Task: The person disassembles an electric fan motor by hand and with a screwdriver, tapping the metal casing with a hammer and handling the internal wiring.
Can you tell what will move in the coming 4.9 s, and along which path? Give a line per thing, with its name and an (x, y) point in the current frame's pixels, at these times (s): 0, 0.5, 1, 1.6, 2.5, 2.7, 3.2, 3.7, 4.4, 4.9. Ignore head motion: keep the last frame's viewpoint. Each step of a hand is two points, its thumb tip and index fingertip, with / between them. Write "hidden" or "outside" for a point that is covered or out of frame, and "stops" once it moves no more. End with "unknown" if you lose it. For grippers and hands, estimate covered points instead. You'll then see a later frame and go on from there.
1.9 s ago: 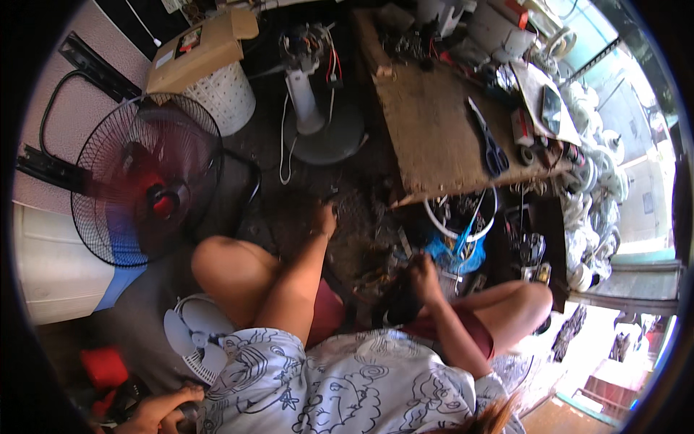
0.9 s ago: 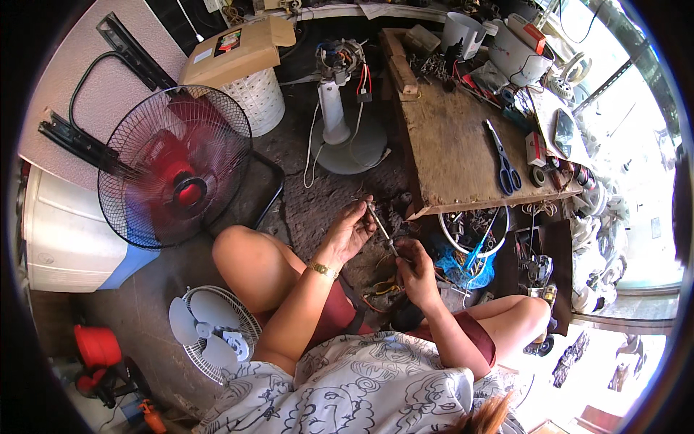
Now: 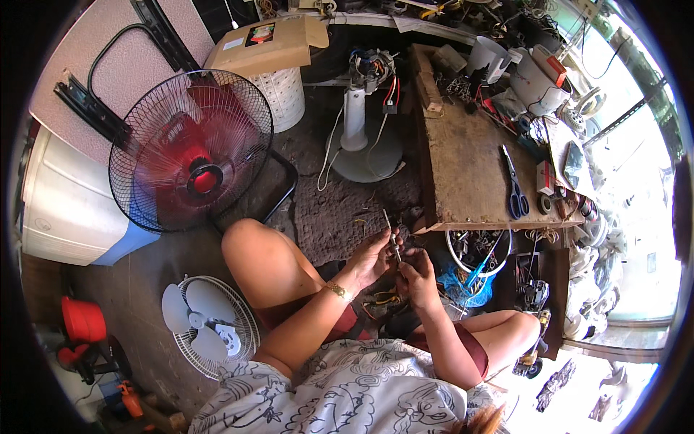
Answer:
grey fan stand with exposed motor: (355, 117) (355, 117) (355, 117) (352, 114) (344, 102) (350, 102) stops
thin metal shaft: (391, 237) (360, 229) hidden hidden hidden hidden hidden hidden hidden hidden
left hand: (386, 233)/(396, 233) (352, 209)/(358, 207) (402, 215)/(401, 210) (367, 113)/(336, 113) (356, 101)/(342, 89) (361, 104)/(349, 98) (390, 138)/(373, 112) (258, 132)/(265, 125) (266, 328)/(239, 320) (260, 329)/(242, 319)
right hand: (401, 263)/(407, 254) (443, 214)/(447, 199) (453, 184)/(462, 162) (453, 186)/(462, 165) (455, 189)/(462, 167) (456, 189)/(464, 167) (459, 183)/(468, 164) (494, 216)/(490, 218) (584, 318)/(594, 315) (529, 327)/(549, 328)

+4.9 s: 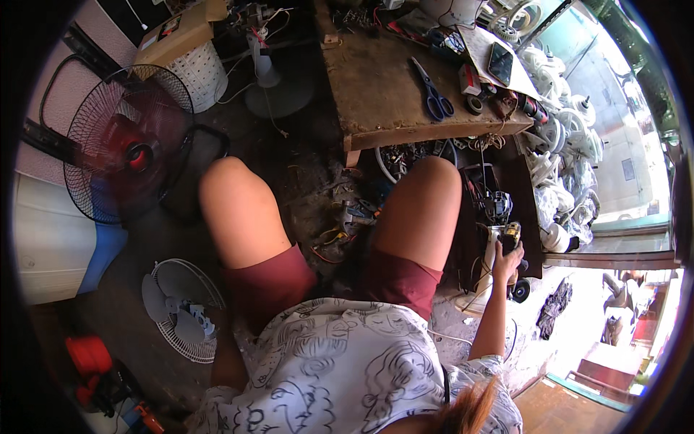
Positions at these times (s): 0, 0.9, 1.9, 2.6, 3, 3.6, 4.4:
white fan stand with exposed motor: (493, 250) (492, 245) (486, 236) (498, 248) (538, 177) outside (115, 10)
left hand: (230, 302)/(211, 297) (195, 286)/(177, 288) (202, 282)/(190, 283) (177, 187)/(155, 169) outside unknown
right hand: (498, 242)/(523, 241) (486, 249)/(506, 252) (474, 243)/(485, 247) (481, 259)/(497, 243) (507, 231)/(532, 166) (329, 116)/outside (153, 54)/outside

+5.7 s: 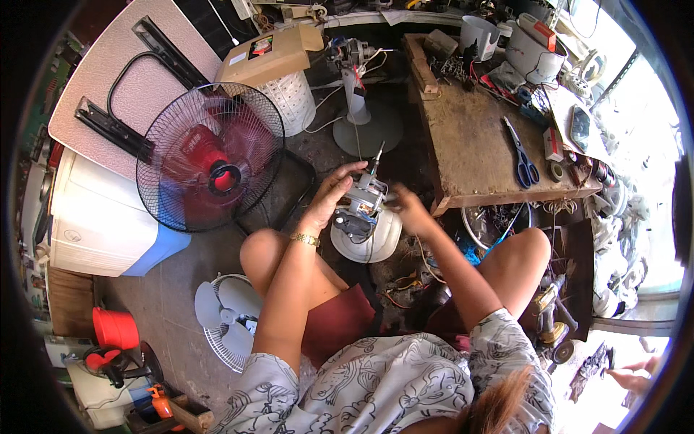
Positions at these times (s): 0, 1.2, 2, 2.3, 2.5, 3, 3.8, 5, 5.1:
long blue-handled screwdriver: (501, 237) (501, 237) (501, 237) (501, 237) (501, 237) (501, 237) (501, 237) (534, 301) (533, 329)
left hand: (352, 177)/(365, 165) (337, 176)/(346, 169) (378, 168)/(379, 160) (376, 155)/(374, 151) (373, 141)/(369, 141) (336, 151)/(339, 155) (330, 158)/(335, 160) (343, 164)/(355, 173) (343, 166)/(352, 175)
right hand: (385, 213)/(383, 187) (388, 149)/(384, 142) (349, 212)/(353, 195) (351, 221)/(355, 203) (358, 224)/(361, 202) (355, 186)/(361, 155) (358, 174)/(356, 158) (538, 339)/(541, 324) (544, 366)/(549, 346)

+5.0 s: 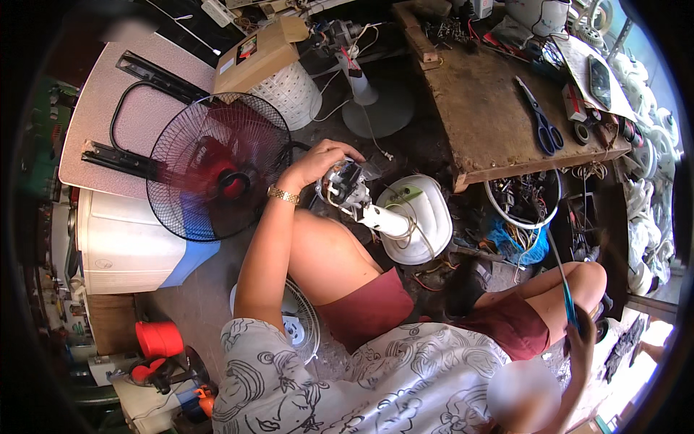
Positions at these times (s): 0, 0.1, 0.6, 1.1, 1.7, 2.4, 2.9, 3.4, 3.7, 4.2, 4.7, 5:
white fan stand with exposed motor: (375, 217) (374, 218) (377, 220) (377, 221) (383, 222) (396, 219) (397, 218) stops
long blue-handled screwdriver: (565, 284) (562, 317) (481, 298) (471, 301) (483, 304) (509, 290) (518, 263) (508, 254) (514, 246) (518, 243) (522, 240) (528, 238)
left hand: (344, 154)/(359, 161) (344, 157)/(356, 163) (348, 166)/(360, 171) (351, 164)/(362, 169) (364, 170)/(374, 174) (379, 164)/(386, 169) (398, 152)/(397, 159) (417, 157)/(410, 155) (422, 158)/(409, 162) (415, 162)/(414, 173) (412, 162)/(412, 175) (416, 157)/(417, 171)
right hand: (569, 325)/(573, 307) (573, 358)/(580, 334) (511, 346)/(515, 324) (502, 346)/(505, 322) (532, 345)/(516, 317) (550, 304)/(534, 307) (546, 291)/(544, 275) (536, 259)/(536, 253) (530, 256)/(536, 245) (521, 246)/(529, 241) (516, 243)/(526, 236) (513, 237)/(525, 234)

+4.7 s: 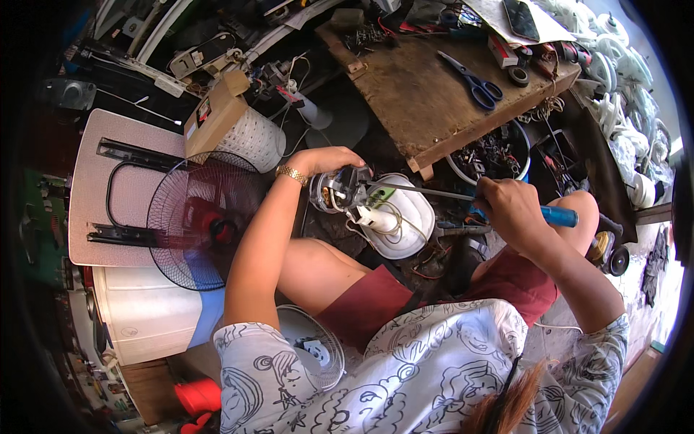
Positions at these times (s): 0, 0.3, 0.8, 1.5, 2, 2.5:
long blue-handled screwdriver: (468, 197) (467, 195) (468, 193) (482, 191) (480, 191) (486, 193)
left hand: (363, 165)/(370, 176) (362, 159)/(371, 171) (363, 171)/(364, 172) (368, 186)/(369, 180) (350, 169)/(353, 169) (358, 166)/(359, 170)
right hand: (481, 204)/(488, 194) (474, 199)/(484, 192) (470, 192)/(469, 185) (521, 213)/(517, 185) (540, 203)/(535, 183) (535, 210)/(537, 193)

